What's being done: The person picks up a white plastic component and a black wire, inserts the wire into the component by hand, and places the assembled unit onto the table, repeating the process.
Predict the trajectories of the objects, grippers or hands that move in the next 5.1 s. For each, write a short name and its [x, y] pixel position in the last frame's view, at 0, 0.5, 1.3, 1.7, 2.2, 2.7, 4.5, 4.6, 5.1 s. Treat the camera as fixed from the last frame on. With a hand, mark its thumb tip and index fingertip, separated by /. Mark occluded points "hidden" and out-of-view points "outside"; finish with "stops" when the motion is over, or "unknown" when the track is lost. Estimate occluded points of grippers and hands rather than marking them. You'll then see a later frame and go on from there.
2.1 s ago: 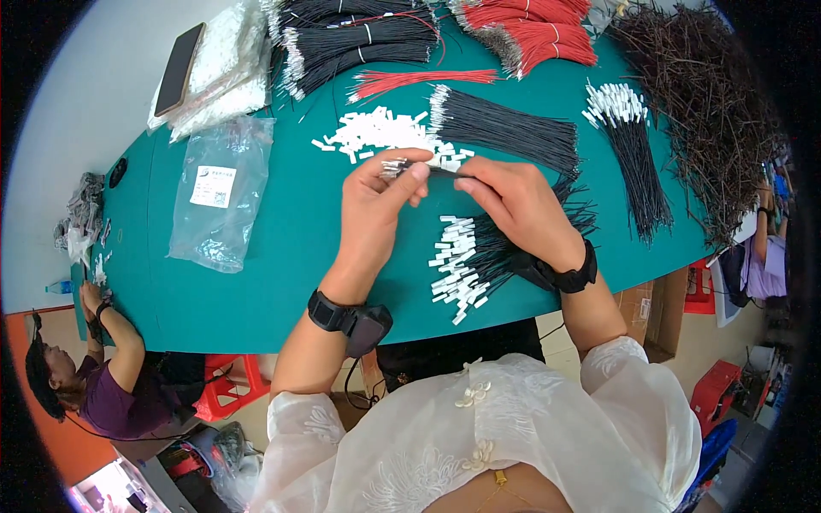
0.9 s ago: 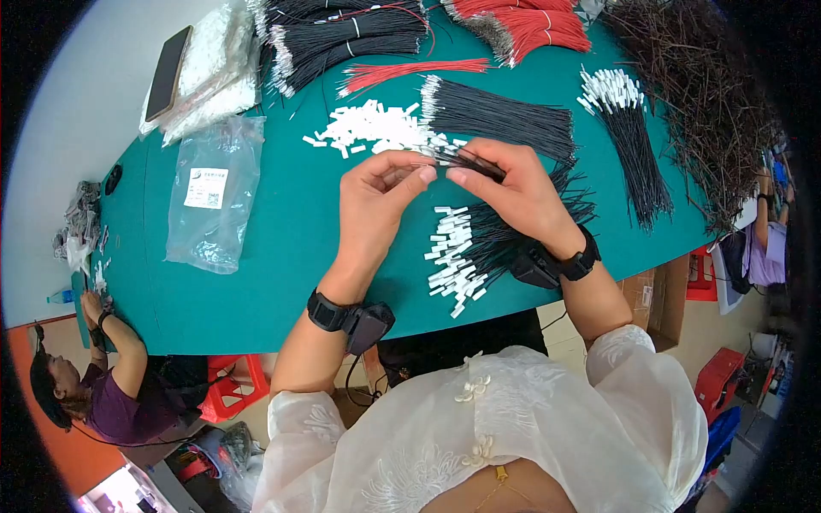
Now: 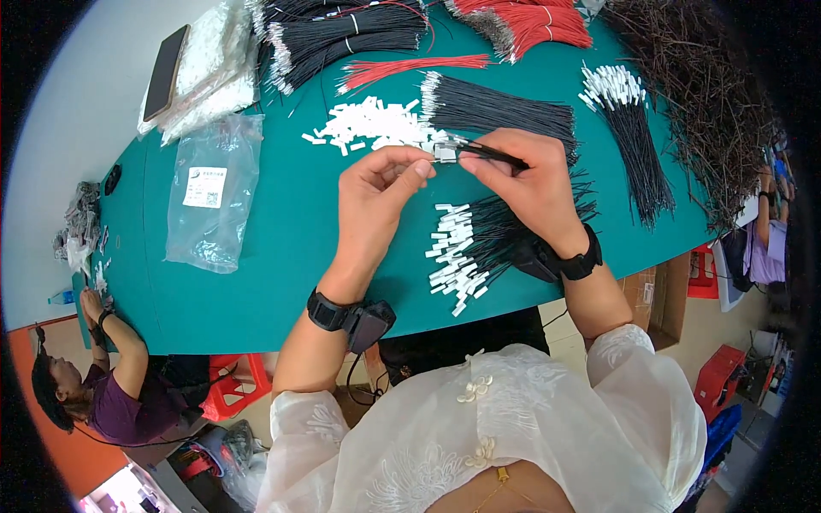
small white plastic connector: hidden hidden hidden [396, 160] [413, 156] [414, 154] [421, 161] stops
left hand: [426, 165]/[430, 157] [424, 165]/[426, 158] [390, 183]/[387, 167] [397, 172]/[393, 163] [413, 162]/[411, 146] [413, 160]/[411, 142] [417, 170]/[416, 151] unknown

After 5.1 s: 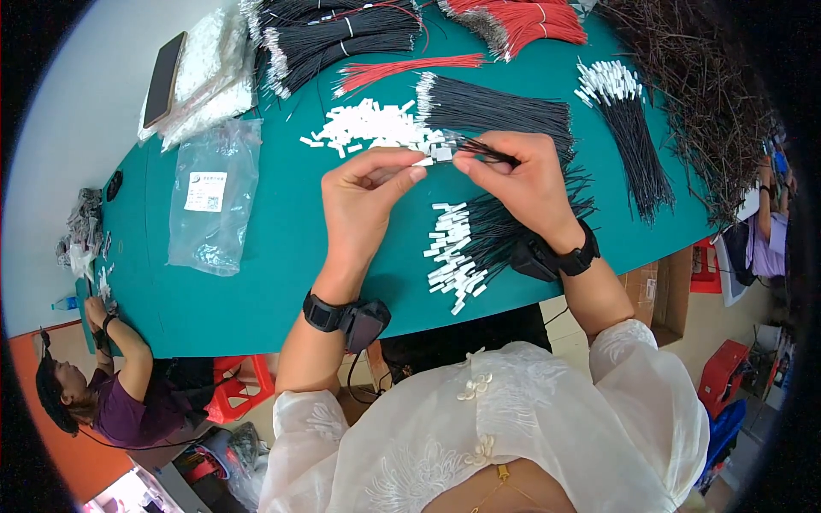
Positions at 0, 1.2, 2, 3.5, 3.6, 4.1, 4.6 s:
bunch of black wires: [490, 153] [472, 166] [531, 110] [471, 156] [471, 156] [489, 155] [501, 144]
small white plastic connector: [423, 162] hidden [446, 215] hidden hidden hidden hidden
right hand: [461, 168]/[466, 157] [467, 176]/[457, 158] [527, 121]/[544, 124] [453, 172]/[451, 185] [454, 169]/[452, 175] [459, 167]/[466, 161] [466, 158]/[473, 160]

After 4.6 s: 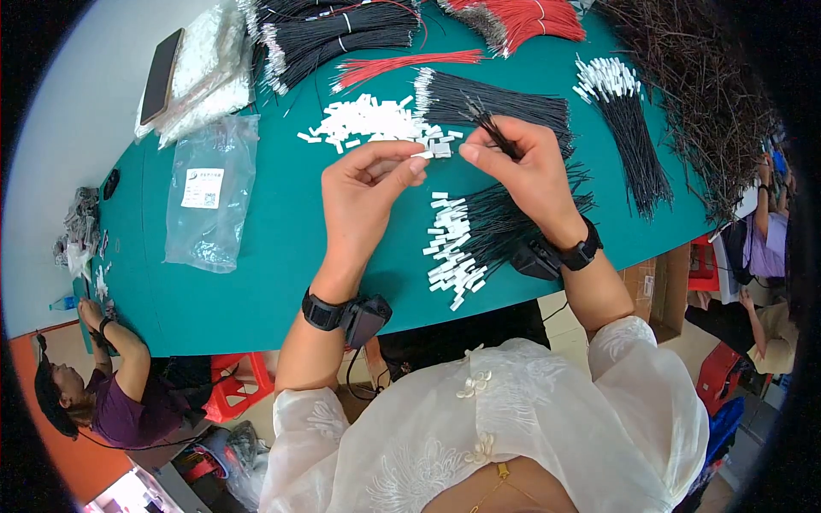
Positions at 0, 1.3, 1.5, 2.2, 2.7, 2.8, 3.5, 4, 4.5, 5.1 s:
bunch of black wires: [500, 139] [486, 125] [513, 111] [473, 149] [459, 161] [462, 157] [492, 145] [491, 152] [486, 151] [498, 146]
small white plastic connector: [422, 155] [441, 176] [454, 212] hidden hidden hidden hidden hidden hidden hidden
small white plastic connector: hidden hidden hidden [422, 164] [428, 164] [428, 164] [430, 161] [438, 170] [436, 169] [420, 155]
left hand: [420, 164]/[417, 147] [439, 178]/[434, 172] [450, 208]/[446, 194] [409, 165]/[409, 154] [420, 161]/[419, 153] [421, 162]/[419, 155] [415, 158]/[420, 150] [425, 163]/[429, 158] [424, 164]/[426, 158] [404, 152]/[410, 146]
right hand: [466, 152]/[472, 155] [492, 138]/[500, 132] [506, 126]/[519, 118] [459, 157]/[459, 169] [448, 171]/[451, 188] [450, 168]/[450, 185] [460, 160]/[461, 153] [461, 165]/[462, 153] [456, 167]/[460, 158] [466, 157]/[471, 152]

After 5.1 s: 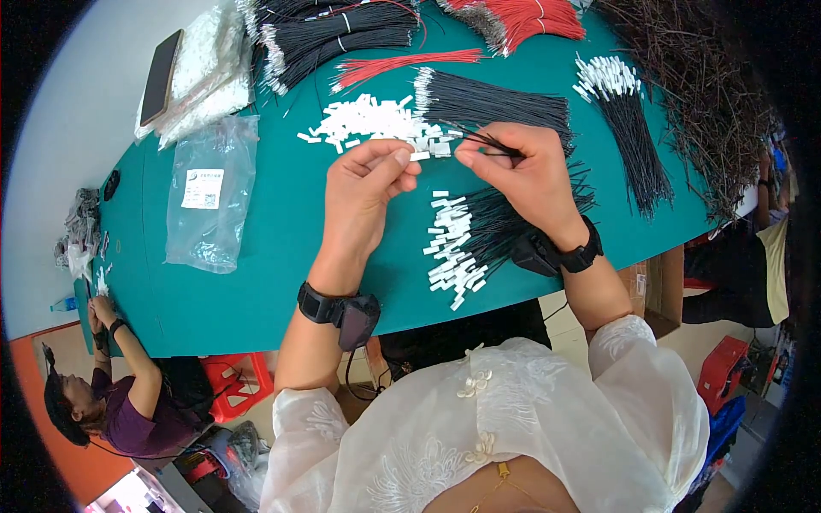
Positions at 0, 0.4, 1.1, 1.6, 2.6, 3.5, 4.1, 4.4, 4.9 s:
bunch of black wires: [498, 145] [498, 144] [496, 147] [491, 150] [475, 157] [495, 120] [471, 148] [473, 141] [494, 137]
left hand: [403, 152]/[410, 146] [412, 157]/[411, 145] [415, 162]/[414, 145] [421, 166]/[421, 151] [422, 171]/[419, 157] [436, 195]/[435, 184] [417, 174]/[413, 160] [415, 175]/[415, 164] [425, 161]/[422, 153]
right hand: [466, 157]/[470, 151] [468, 156]/[473, 149] [465, 159]/[469, 150] [463, 163]/[468, 152] [455, 170]/[462, 156] [499, 135]/[522, 140] [459, 152]/[465, 157] [459, 148]/[462, 162] [464, 150]/[465, 149]

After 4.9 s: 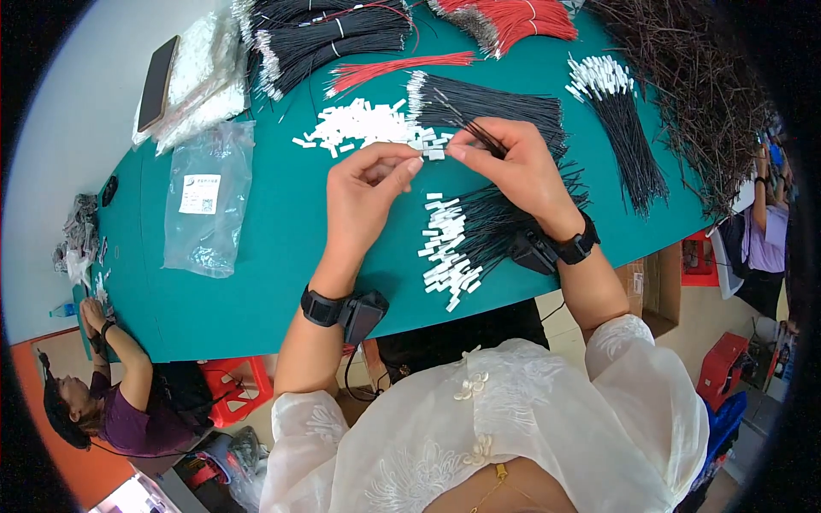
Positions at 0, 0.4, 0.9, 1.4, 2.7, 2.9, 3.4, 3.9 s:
bunch of black wires: [486, 139] [483, 144] [489, 140] [491, 139] [475, 155] [476, 157] [489, 122] [470, 138]
small white plastic connector: [422, 155] [422, 162] [420, 159] [416, 156] [424, 165] [427, 166] [455, 206] hidden
left hand: [418, 164]/[415, 156] [417, 164]/[415, 158] [413, 161]/[415, 151] [408, 159]/[414, 148] [417, 166]/[423, 157] [420, 166]/[426, 158] [443, 207]/[446, 190] [382, 172]/[381, 160]
right hand: [457, 152]/[458, 151] [455, 160]/[458, 153] [454, 159]/[459, 156] [456, 157]/[460, 154] [452, 168]/[454, 155] [450, 171]/[452, 155] [494, 133]/[508, 130] [460, 144]/[471, 152]

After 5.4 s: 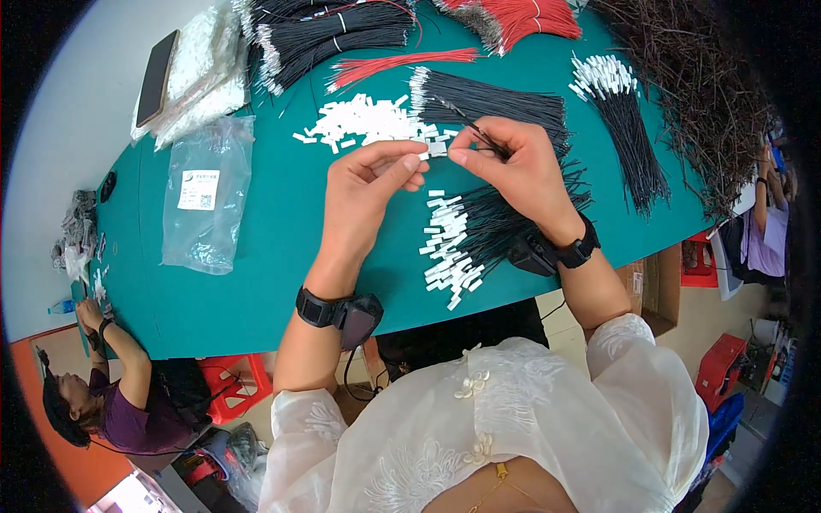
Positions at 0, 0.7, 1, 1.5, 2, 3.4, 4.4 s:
bunch of black wires: [489, 141] [492, 142] [492, 143] [486, 147] [482, 146] [475, 135] [474, 150]
small white plastic connector: [423, 155] [420, 153] [423, 154] [428, 159] [431, 161] [426, 230] [426, 230]
left hand: [415, 157]/[423, 146] [410, 156]/[422, 143] [412, 157]/[423, 144] [421, 164]/[428, 150] [424, 166]/[429, 151] [408, 165]/[406, 150] [407, 154]/[409, 146]
right hand: [457, 157]/[462, 155] [460, 155]/[467, 156] [461, 155]/[468, 156] [458, 160]/[465, 158] [452, 162]/[461, 158] [469, 137]/[478, 142] [455, 159]/[456, 170]

